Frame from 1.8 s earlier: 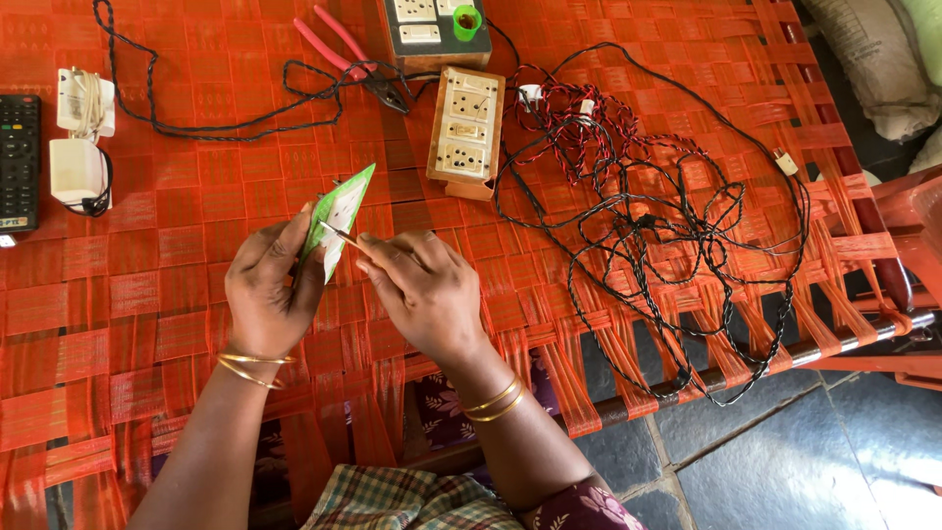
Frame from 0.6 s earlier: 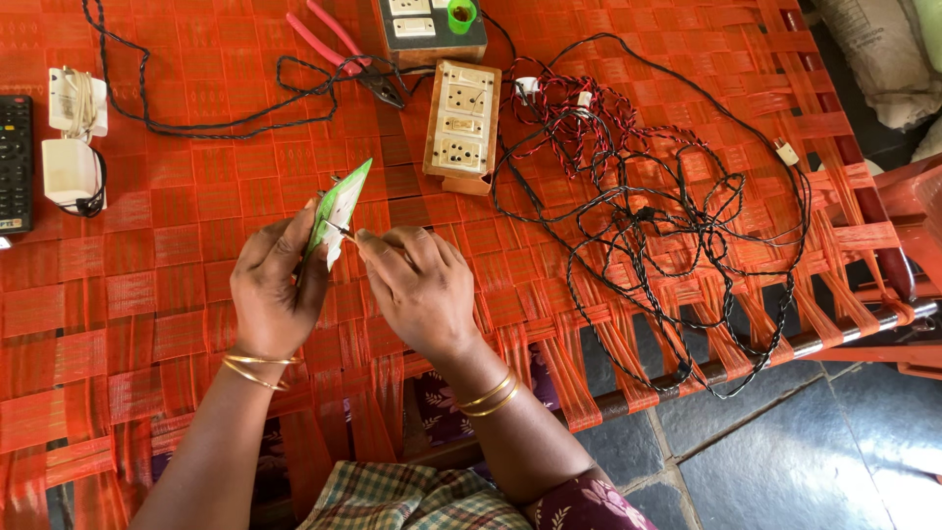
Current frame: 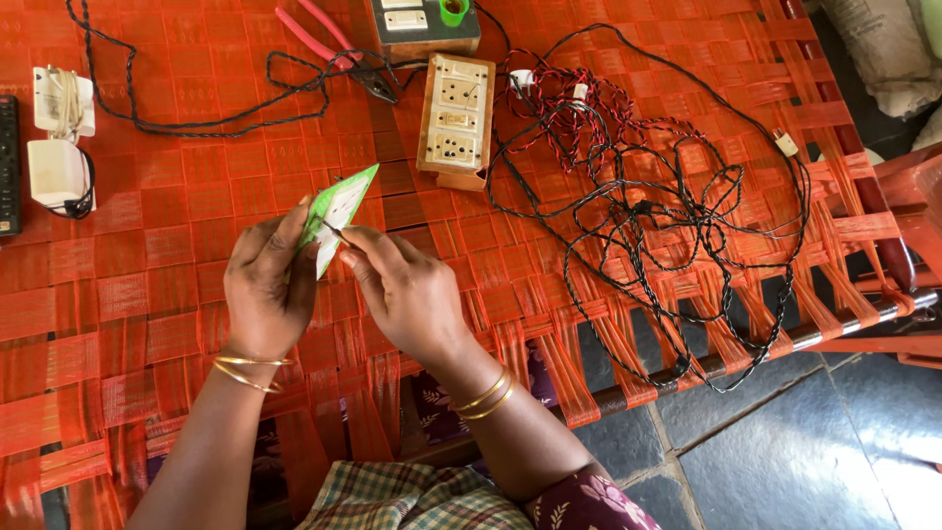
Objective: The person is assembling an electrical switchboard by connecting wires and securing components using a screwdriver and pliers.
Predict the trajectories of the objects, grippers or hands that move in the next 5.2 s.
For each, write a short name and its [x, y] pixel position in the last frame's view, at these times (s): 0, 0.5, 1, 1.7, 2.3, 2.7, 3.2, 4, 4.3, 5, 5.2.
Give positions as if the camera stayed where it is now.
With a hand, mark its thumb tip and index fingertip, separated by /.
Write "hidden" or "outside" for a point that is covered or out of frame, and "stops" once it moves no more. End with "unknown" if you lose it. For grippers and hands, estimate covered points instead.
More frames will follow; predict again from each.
green switchboard plate: [337, 215] [337, 216] [335, 215] [342, 215] [340, 216] [338, 217] [344, 217] [350, 221] [293, 226] [241, 299] [243, 298]
small screwdriver: [347, 240] [346, 232] [344, 232] [353, 242] [347, 246] [344, 235] [346, 238] [378, 286] [351, 260] [335, 264] [338, 263]
left hand: [311, 243]/[310, 199] [309, 241]/[306, 196] [309, 242]/[306, 196] [317, 246]/[317, 198] [309, 248]/[310, 199] [308, 241]/[307, 193] [313, 244]/[316, 198] [310, 260]/[324, 205] [260, 246]/[253, 200] [268, 271]/[279, 233] [271, 268]/[283, 232]
right hand: [347, 256]/[350, 232] [356, 252]/[350, 222] [353, 255]/[344, 227] [355, 253]/[352, 230] [344, 250]/[348, 240] [356, 257]/[346, 231] [348, 265]/[342, 225] [368, 239]/[351, 234] [350, 288]/[331, 232] [341, 276]/[327, 247] [351, 277]/[335, 246]

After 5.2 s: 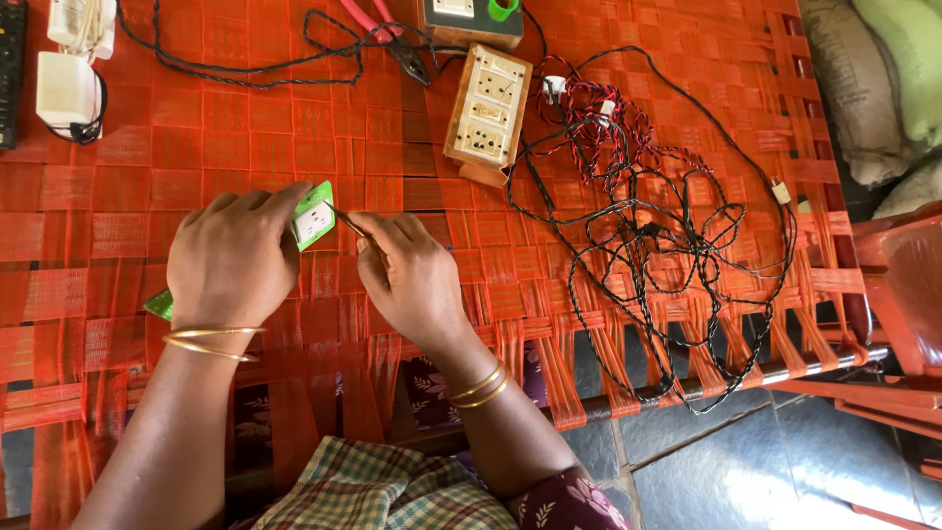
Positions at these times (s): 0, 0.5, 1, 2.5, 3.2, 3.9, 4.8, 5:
left hand: [282, 223]/[301, 187] [289, 226]/[306, 187] [294, 223]/[305, 186] [304, 223]/[308, 191] [294, 233]/[309, 189] [295, 223]/[306, 188] [289, 227]/[305, 187] [288, 227]/[304, 188]
right hand: [368, 247]/[358, 212] [361, 251]/[343, 210] [357, 251]/[340, 210] [343, 241]/[341, 220] [359, 226]/[347, 228] [347, 239]/[348, 223] [349, 241]/[349, 225] [349, 242]/[346, 230]

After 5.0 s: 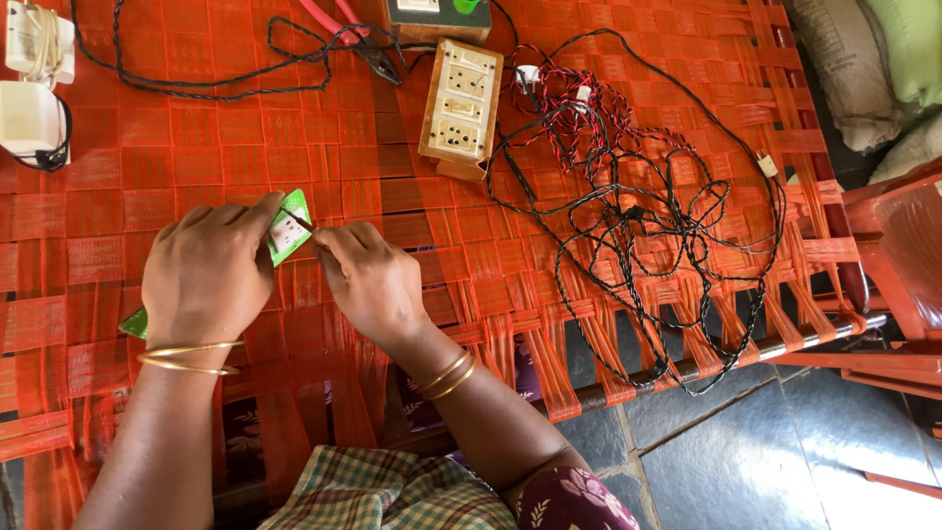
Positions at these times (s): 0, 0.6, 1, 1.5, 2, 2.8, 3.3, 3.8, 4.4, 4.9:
small screwdriver: [316, 233] [319, 236] [322, 241] [317, 239] [316, 238] [327, 252] [320, 243] [335, 259] [323, 233] [322, 240]
right hand: [324, 248]/[319, 236] [320, 240]/[324, 240] [310, 253]/[319, 242] [320, 251]/[324, 242] [315, 250]/[316, 232] [332, 231]/[320, 229] [320, 253]/[323, 227] [332, 224]/[313, 227] [329, 251]/[320, 212] [323, 235]/[315, 230]

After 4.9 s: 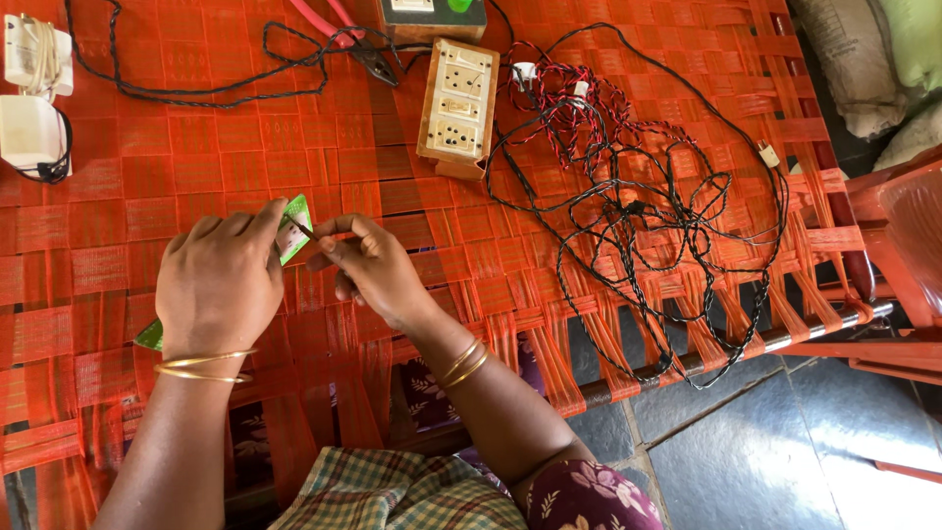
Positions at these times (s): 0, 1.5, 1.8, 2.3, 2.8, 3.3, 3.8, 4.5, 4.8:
right hand: [322, 238]/[315, 234] [333, 264]/[320, 230] [333, 260]/[330, 232] stops

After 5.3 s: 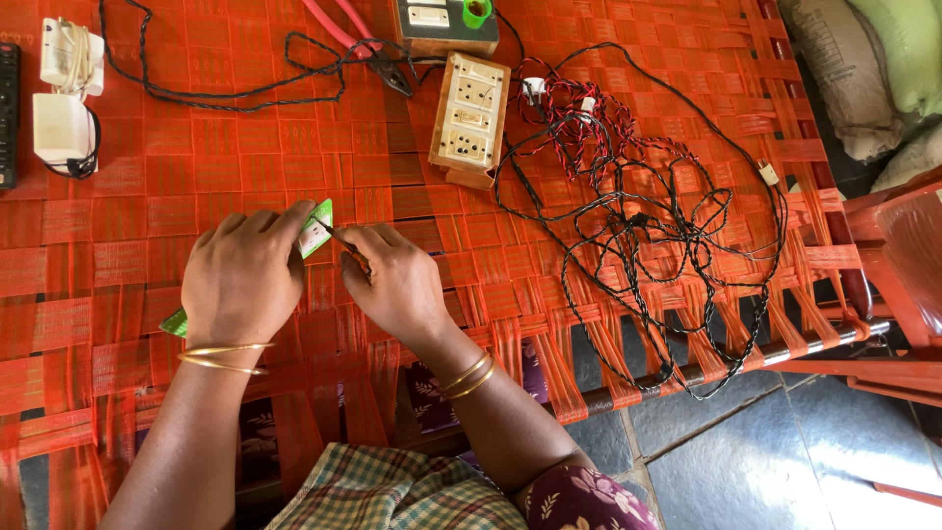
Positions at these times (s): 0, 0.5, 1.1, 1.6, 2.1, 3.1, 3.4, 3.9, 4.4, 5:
small screwdriver: [347, 246] [339, 232] stops

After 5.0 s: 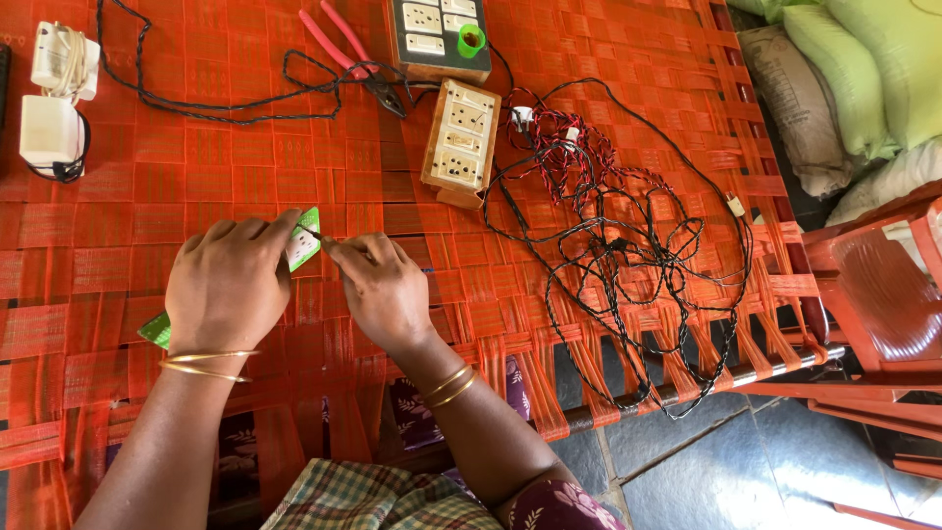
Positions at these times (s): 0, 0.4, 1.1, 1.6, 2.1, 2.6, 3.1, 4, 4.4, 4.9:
green switchboard plate: [237, 274] [236, 275] [237, 275] [240, 280] [251, 287] [280, 279] [320, 344] [311, 338] [297, 334] [368, 290]
small screwdriver: [327, 243] [327, 243] [329, 252] [363, 223] [353, 233] [403, 224] [410, 281] [405, 268] [413, 274] hidden
left hand: [288, 246]/[290, 215] [294, 245]/[288, 217] [293, 248]/[289, 215] [282, 261]/[294, 214] [298, 266]/[315, 229] [221, 349]/[144, 336] [293, 364]/[290, 332] [270, 370]/[271, 355] [250, 356]/[265, 343] [334, 342]/[374, 330]
right hand: [346, 264]/[326, 242] [340, 259]/[330, 242] [328, 259]/[325, 247] [356, 231]/[347, 224] [335, 252]/[335, 243] [383, 244]/[384, 244] [389, 294]/[392, 296] [386, 286]/[386, 283] [392, 286]/[387, 273] [387, 286]/[376, 259]

